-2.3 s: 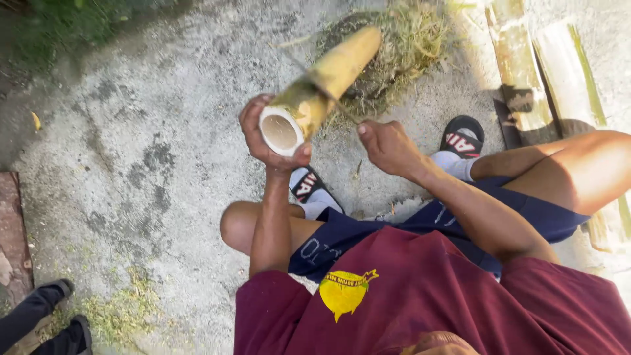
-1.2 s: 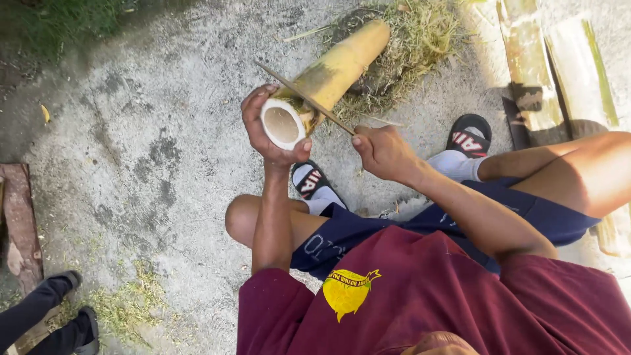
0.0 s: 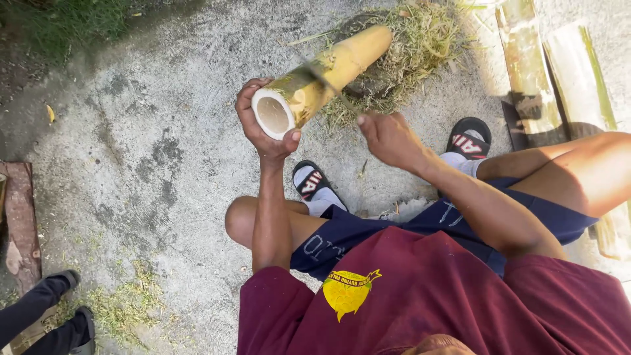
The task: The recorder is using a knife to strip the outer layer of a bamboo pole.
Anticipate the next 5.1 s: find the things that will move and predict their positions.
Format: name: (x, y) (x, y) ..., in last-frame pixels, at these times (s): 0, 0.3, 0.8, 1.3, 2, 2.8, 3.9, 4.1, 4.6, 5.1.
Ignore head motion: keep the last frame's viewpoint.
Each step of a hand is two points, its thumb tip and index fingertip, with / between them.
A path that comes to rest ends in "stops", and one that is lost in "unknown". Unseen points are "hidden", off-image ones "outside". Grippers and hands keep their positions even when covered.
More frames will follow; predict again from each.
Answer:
yellow scraped bamboo tube: (323, 77) (326, 86) (330, 77) (324, 78) (327, 84) (324, 78) (306, 26) (318, 44) (324, 72) (321, 70)
curved-blade knife: (333, 89) (352, 90) (330, 98) (336, 87) (337, 96) (370, 70) (390, 98) (390, 97) (325, 101) (306, 103)
left hand: (297, 131)/(256, 86) (304, 137)/(263, 88) (304, 134)/(264, 85) (301, 131)/(261, 82) (306, 140)/(267, 90) (295, 132)/(252, 81) (281, 45)/(207, 10) (299, 76)/(240, 28) (318, 126)/(269, 81) (314, 125)/(265, 90)
right hand: (357, 119)/(366, 131) (371, 109)/(379, 127) (362, 116)/(372, 134) (364, 120)/(370, 135) (368, 121)/(378, 139) (380, 99)/(384, 121) (399, 137)/(407, 131) (404, 137)/(408, 132) (358, 140)/(363, 140) (339, 133)/(348, 143)

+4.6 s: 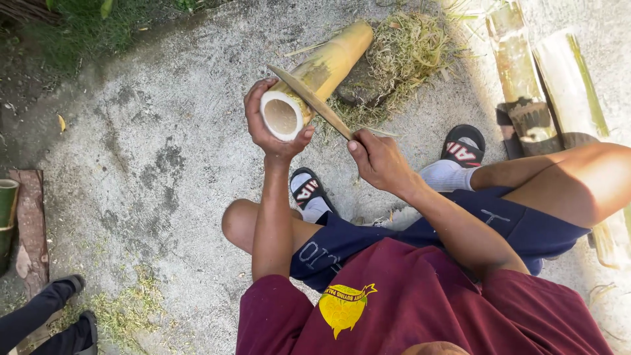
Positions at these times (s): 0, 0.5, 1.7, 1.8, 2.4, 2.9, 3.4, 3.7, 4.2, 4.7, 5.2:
curved-blade knife: (319, 106) (301, 108) (300, 101) (328, 70) (336, 89) (348, 79) (308, 105) (314, 91) (299, 106) (329, 90) (310, 100)
left hand: (312, 130)/(265, 86) (308, 128)/(261, 95) (302, 122)/(258, 91) (301, 122)/(258, 90) (305, 125)/(262, 94) (309, 129)/(266, 92) (313, 127)/(269, 90) (302, 117)/(262, 84) (311, 127)/(266, 93) stops
right hand: (351, 144)/(357, 144) (333, 136)/(342, 148) (341, 110)/(353, 131) (348, 102)/(361, 127) (354, 105)/(364, 127) (362, 101)/(375, 125) (337, 121)/(350, 135) (344, 115)/(359, 137) (337, 125)/(349, 142) (354, 109)/(362, 131) (343, 118)/(353, 132)

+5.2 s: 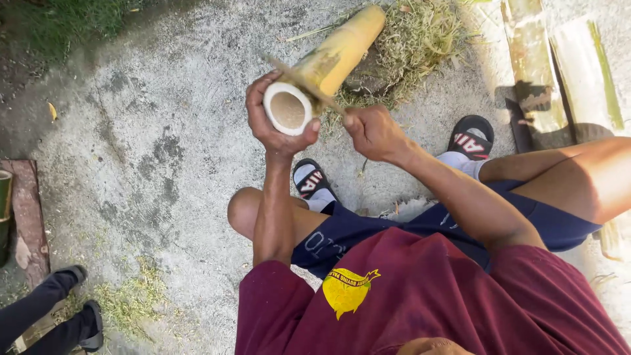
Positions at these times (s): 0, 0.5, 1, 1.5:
curved-blade knife: (317, 92) (315, 98) (321, 94) (332, 87)

